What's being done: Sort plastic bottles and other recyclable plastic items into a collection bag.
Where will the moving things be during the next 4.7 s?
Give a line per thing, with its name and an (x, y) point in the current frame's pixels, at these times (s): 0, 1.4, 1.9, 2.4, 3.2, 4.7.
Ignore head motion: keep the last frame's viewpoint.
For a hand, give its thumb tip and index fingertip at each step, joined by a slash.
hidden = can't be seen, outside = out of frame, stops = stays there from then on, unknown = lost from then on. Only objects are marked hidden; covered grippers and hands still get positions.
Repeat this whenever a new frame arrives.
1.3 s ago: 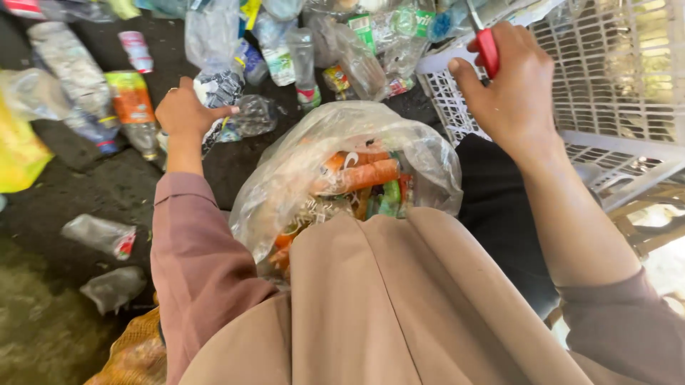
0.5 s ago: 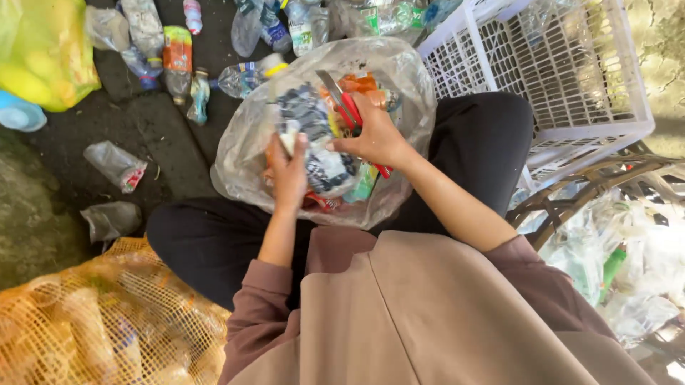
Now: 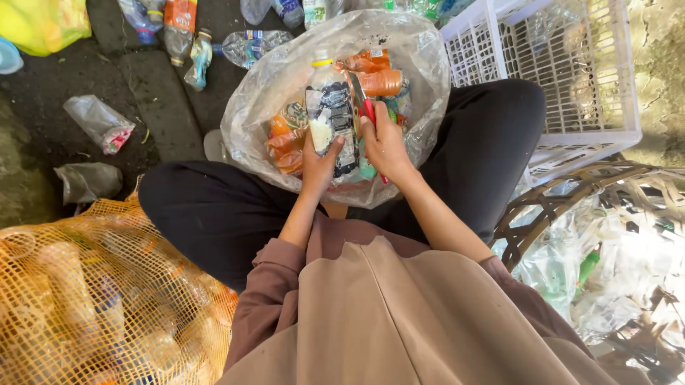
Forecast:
red utility knife: (367, 110) (351, 129) (343, 144) (340, 154) (339, 160) (335, 152)
clear bottle with yellow neck ring: (330, 115) (331, 105) (318, 107) (305, 107) (296, 108) (294, 103)
black-and-white patterned label: (331, 122) (332, 110) (320, 111) (307, 108) (299, 109) (297, 105)
left hand: (347, 137)/(323, 120) (324, 131)/(311, 113) (316, 128)/(300, 110) (303, 124)/(288, 110) (290, 123)/(286, 110) (293, 118)/(281, 106)
right hand: (364, 120)/(362, 111) (348, 140)/(354, 136) (345, 153)/(348, 150) (341, 167)/(348, 149) (343, 176)/(350, 156) (340, 167)/(347, 156)

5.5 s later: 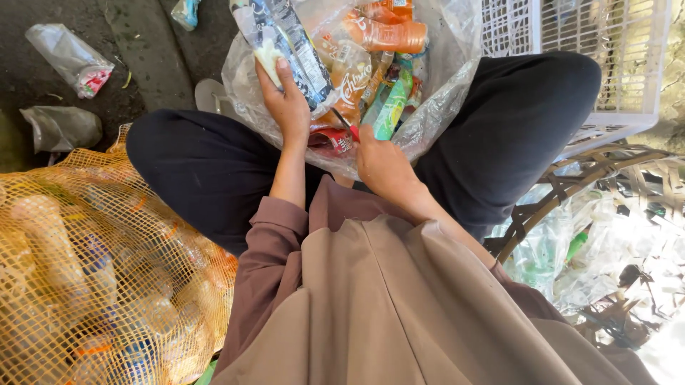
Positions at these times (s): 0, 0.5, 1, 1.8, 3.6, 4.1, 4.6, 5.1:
red utility knife: (354, 133) (354, 144) (352, 134) (358, 98) (639, 111) outside outside outside
clear bottle with yellow neck ring: (283, 50) (279, 56) (283, 53) (314, 54) hidden hidden hidden hidden
black-and-white patterned label: (286, 53) (283, 59) (287, 57) (330, 61) (345, 89) (356, 75) stops
left hand: (283, 65)/(267, 49) (273, 66)/(266, 52) (276, 68)/(272, 55) (308, 77)/(298, 62) (362, 116)/(349, 90) (339, 16)/(343, 5) outside outside
right hand: (357, 149)/(366, 139) (357, 155)/(365, 148) (355, 148)/(363, 141) (344, 113)/(356, 87) outside outside outside outside

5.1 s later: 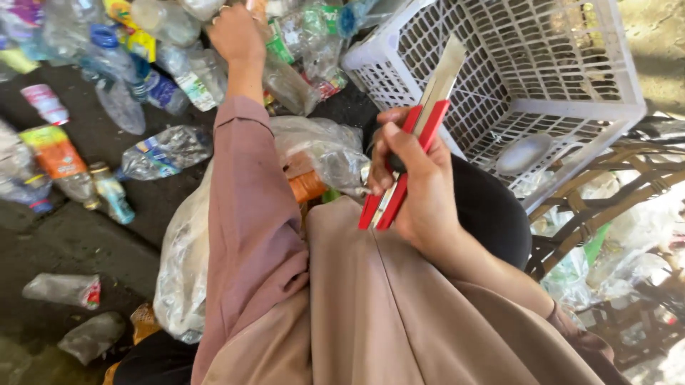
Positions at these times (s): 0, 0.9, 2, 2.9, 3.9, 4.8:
red utility knife: (417, 139) (309, 292) (306, 332) (302, 324) (305, 349) (311, 355)
clear bottle with orange neck ring: (253, 11) (242, 318) (273, 281) (273, 289) (248, 301) (243, 316)
orange-brown label with white lettering: hidden (270, 329) (286, 294) (288, 302) (257, 306) (254, 320)
left hand: (250, 5)/(238, 15) (258, 362)/(253, 313) (277, 299)/(263, 282) (278, 310)/(269, 289) (251, 318)/(230, 310) (245, 330)/(221, 326)
right hand: (393, 133)/(386, 118) (290, 318)/(289, 298) (311, 341)/(299, 326) (313, 332)/(300, 318) (317, 359)/(301, 339) (328, 366)/(311, 346)

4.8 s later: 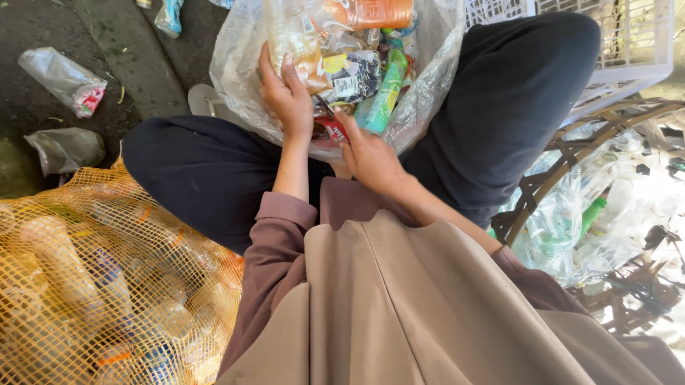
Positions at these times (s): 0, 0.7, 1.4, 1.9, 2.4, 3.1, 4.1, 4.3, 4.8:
red utility knife: (337, 124) (382, 81) (388, 84) (378, 73) (356, 69) (339, 102) (352, 115) (359, 101) (337, 58)
clear bottle with orange neck ring: (294, 43) (319, 47) (350, 66) (338, 60) (330, 61) (311, 62) (259, 40) (283, 47) (306, 55)
orange-brown label with white lettering: (301, 57) (324, 62) (349, 81) (341, 77) (334, 77) (318, 80) (270, 52) (291, 58) (310, 69)
left hand: (288, 61)/(269, 44) (319, 73)/(299, 49) (329, 74)/(319, 55) (333, 73)/(330, 54) (322, 73)/(319, 57) (301, 76)/(305, 68) (240, 54)/(248, 38) (266, 54)/(272, 41) (299, 63)/(304, 52)
right hand: (347, 148)/(343, 111) (357, 102)/(375, 73) (380, 88)/(381, 76) (375, 87)/(380, 64) (356, 87)/(362, 82) (340, 124)/(349, 114) (353, 134)/(360, 126) (358, 116)/(366, 111) (338, 77)/(343, 66)

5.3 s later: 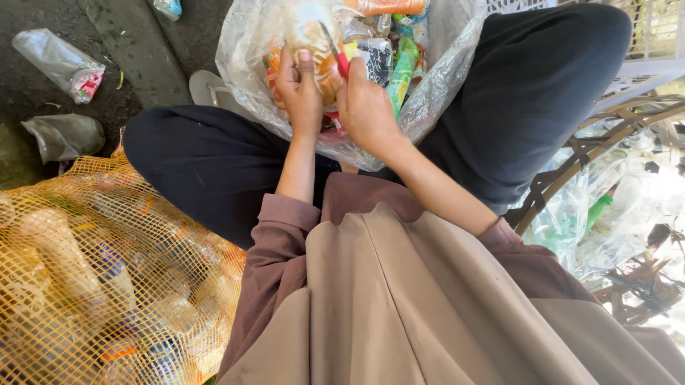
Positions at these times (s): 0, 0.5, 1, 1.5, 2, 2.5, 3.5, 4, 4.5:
red utility knife: (344, 65) (345, 129) (356, 111) (359, 103) (389, 79) (390, 63) (365, 82) (364, 83) (382, 72)
clear bottle with orange neck ring: (311, 43) (281, 27) (301, 33) (306, 36) (315, 45) (328, 49) (311, 52) (310, 53) (330, 29)
orange-brown label with white lettering: (316, 58) (292, 38) (311, 44) (315, 45) (336, 54) (335, 64) (332, 66) (323, 73) (347, 41)
left hand: (303, 52)/(310, 46) (260, 33)/(273, 31) (278, 40)/(285, 23) (286, 41)/(296, 36) (294, 44)/(292, 27) (307, 46)/(315, 38) (287, 72)/(283, 57) (283, 77)/(286, 67) (315, 78)/(320, 67)
right hand: (341, 86)/(353, 76) (351, 145)/(357, 134) (362, 132)/(362, 109) (368, 121)/(368, 98) (387, 96)/(391, 83) (367, 77)/(385, 71) (343, 91)/(349, 86) (344, 96)/(351, 85) (353, 78)/(360, 67)

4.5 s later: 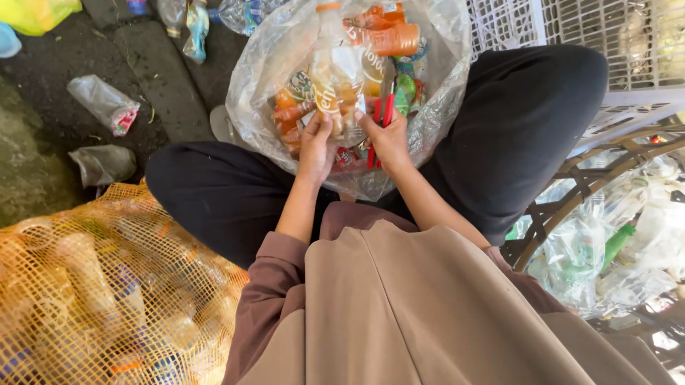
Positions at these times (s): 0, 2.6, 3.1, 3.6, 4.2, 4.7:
red utility knife: (383, 109) hidden hidden hidden (370, 37) outside
orange-brown label with white lettering: (348, 86) (349, 108) (363, 114) stops
clear plastic cup with blue lid film: hidden hidden hidden hidden (325, 77) (113, 123)
left hand: (323, 115)/(329, 105) (367, 141)/(348, 119) (358, 134)/(347, 119) (347, 111)/(343, 96) (297, 87)/(293, 49) (131, 122)/(91, 117)

